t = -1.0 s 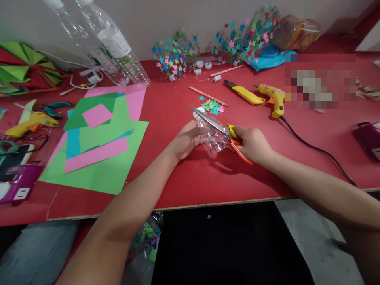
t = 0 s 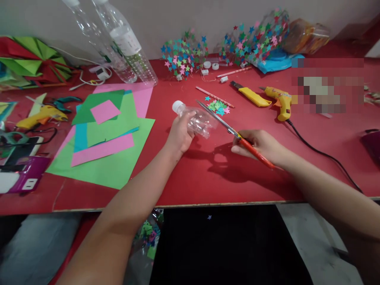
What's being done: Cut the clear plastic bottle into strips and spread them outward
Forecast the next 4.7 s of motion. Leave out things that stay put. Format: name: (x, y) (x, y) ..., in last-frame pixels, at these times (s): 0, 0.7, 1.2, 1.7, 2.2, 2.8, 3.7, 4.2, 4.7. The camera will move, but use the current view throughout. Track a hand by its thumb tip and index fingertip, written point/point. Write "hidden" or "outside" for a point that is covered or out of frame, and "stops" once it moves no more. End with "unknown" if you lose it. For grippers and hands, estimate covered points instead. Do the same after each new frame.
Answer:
cut clear plastic bottle top with white cap: (194, 119) (184, 116) (183, 116) (186, 116) (185, 115) (185, 113) (187, 114) (192, 116) (192, 116)
scissors with orange and yellow handles: (235, 134) (234, 141) (233, 139) (232, 140) (231, 140) (230, 141) (230, 142) stops
left hand: (197, 111)/(199, 112) (183, 108)/(186, 108) (180, 107)/(183, 105) (186, 108)/(187, 107) (181, 104)/(183, 107) (184, 102)/(187, 106) (186, 103)/(191, 107) (191, 107)/(193, 108) (191, 108)/(191, 108)
right hand: (227, 151)/(240, 150) (229, 155)/(250, 154) (230, 154)/(251, 153) (229, 154)/(250, 153) (228, 154)/(252, 153) (226, 154)/(246, 156) (225, 156)/(243, 158) (224, 159)/(239, 158) (223, 158)/(242, 161)

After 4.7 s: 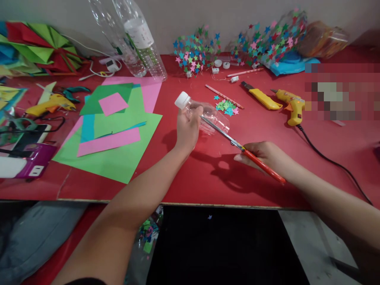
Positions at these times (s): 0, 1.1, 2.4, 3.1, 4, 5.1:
cut clear plastic bottle top with white cap: (202, 114) (207, 117) (218, 130) (225, 130) (223, 130) (222, 129)
scissors with orange and yellow handles: (236, 144) (238, 144) (247, 130) (247, 132) (243, 135) (244, 133)
left hand: (202, 106)/(201, 106) (212, 108)/(212, 111) (225, 124)/(223, 122) (218, 124)/(226, 116) (221, 116)/(226, 121) (222, 127)/(226, 115)
right hand: (231, 159)/(250, 164) (232, 160)/(251, 163) (240, 141)/(256, 144) (249, 143)/(256, 142) (248, 146)/(252, 144) (244, 144)/(252, 143)

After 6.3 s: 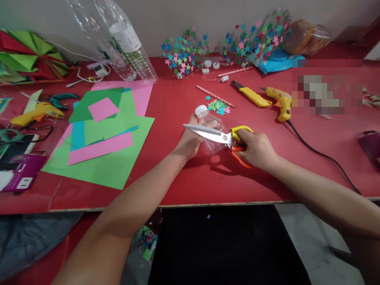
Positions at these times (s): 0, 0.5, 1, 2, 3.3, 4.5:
cut clear plastic bottle top with white cap: (210, 129) (210, 129) (181, 112) (185, 114) (180, 111) hidden
scissors with orange and yellow handles: (227, 139) (227, 141) (234, 139) (231, 142) (229, 145) (227, 148)
left hand: (218, 122)/(211, 116) (218, 122)/(219, 124) (181, 103)/(181, 106) (186, 103)/(187, 106) (176, 100)/(175, 102) unknown
right hand: (234, 146)/(238, 145) (234, 146)/(240, 146) (233, 158)/(246, 156) (229, 159)/(249, 160) (225, 162)/(242, 163) (222, 162)/(244, 165)

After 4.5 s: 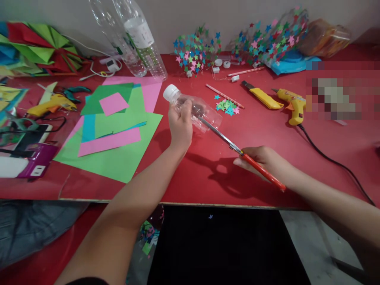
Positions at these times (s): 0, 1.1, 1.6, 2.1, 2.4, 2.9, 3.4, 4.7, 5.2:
cut clear plastic bottle top with white cap: hidden (199, 112) (204, 116) (206, 117) (208, 118) (208, 119) (205, 117) (227, 134) (226, 134)
scissors with orange and yellow handles: (236, 149) (237, 150) (236, 149) (238, 149) (238, 148) (238, 147) (243, 133) stops
right hand: (230, 164)/(252, 167) (231, 164)/(253, 168) (231, 166)/(251, 168) (232, 165)/(252, 168) (232, 164)/(256, 166) (231, 163)/(255, 166) (235, 150)/(252, 153) (244, 147)/(255, 146) (243, 147)/(253, 147)

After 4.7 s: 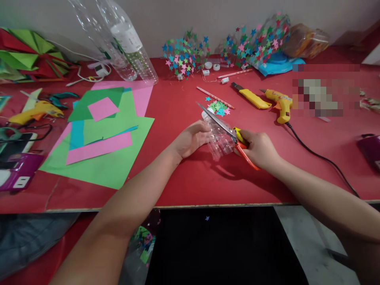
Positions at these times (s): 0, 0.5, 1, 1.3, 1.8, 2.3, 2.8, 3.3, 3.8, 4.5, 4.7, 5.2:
cut clear plastic bottle top with white cap: (218, 135) (217, 135) (218, 134) (217, 134) (214, 137) (179, 112) (183, 113) (180, 112) (180, 112) (180, 110) (182, 111) (184, 112)
scissors with orange and yellow handles: (234, 135) (232, 136) (235, 131) (233, 133) (228, 141) (234, 141) (234, 144) (233, 144) stops
left hand: (211, 129)/(214, 126) (211, 119)/(219, 124) (216, 123)/(219, 122) (220, 125)/(220, 123) (220, 128)/(219, 128) (178, 100)/(180, 101) (185, 101)/(186, 104) (184, 100)/(185, 103) (182, 99)/(184, 104) (182, 98)/(182, 102) (184, 100)/(184, 103) (185, 102)/(185, 102)
right hand: (235, 146)/(245, 146) (234, 147)/(244, 146) (236, 147)/(239, 147) (234, 147)/(241, 147) (230, 152)/(240, 151) (231, 158)/(251, 159) (232, 162)/(251, 163) (231, 161)/(251, 162) (228, 160)/(245, 163) (228, 163)/(245, 165) stops

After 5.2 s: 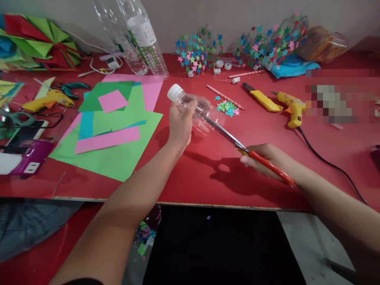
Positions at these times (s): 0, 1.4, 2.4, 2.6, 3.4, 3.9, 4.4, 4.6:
cut clear plastic bottle top with white cap: (195, 109) (209, 118) (207, 117) (207, 117) (214, 125) (228, 134) stops
scissors with orange and yellow handles: (240, 146) (241, 149) (241, 149) (241, 149) (253, 126) (248, 135) (247, 133) (251, 126)
left hand: (198, 99)/(197, 99) (217, 108)/(209, 108) (216, 107)/(213, 110) (216, 108)/(211, 108) (219, 116)/(214, 114) (229, 136)/(230, 117) (223, 134)/(228, 111) (222, 135)/(227, 109)
right hand: (236, 164)/(255, 169) (236, 166)/(254, 168) (235, 166)/(256, 168) (235, 166)/(253, 168) (241, 141)/(254, 147) (247, 146)/(258, 146) (246, 145)/(260, 146) (245, 142)/(254, 146)

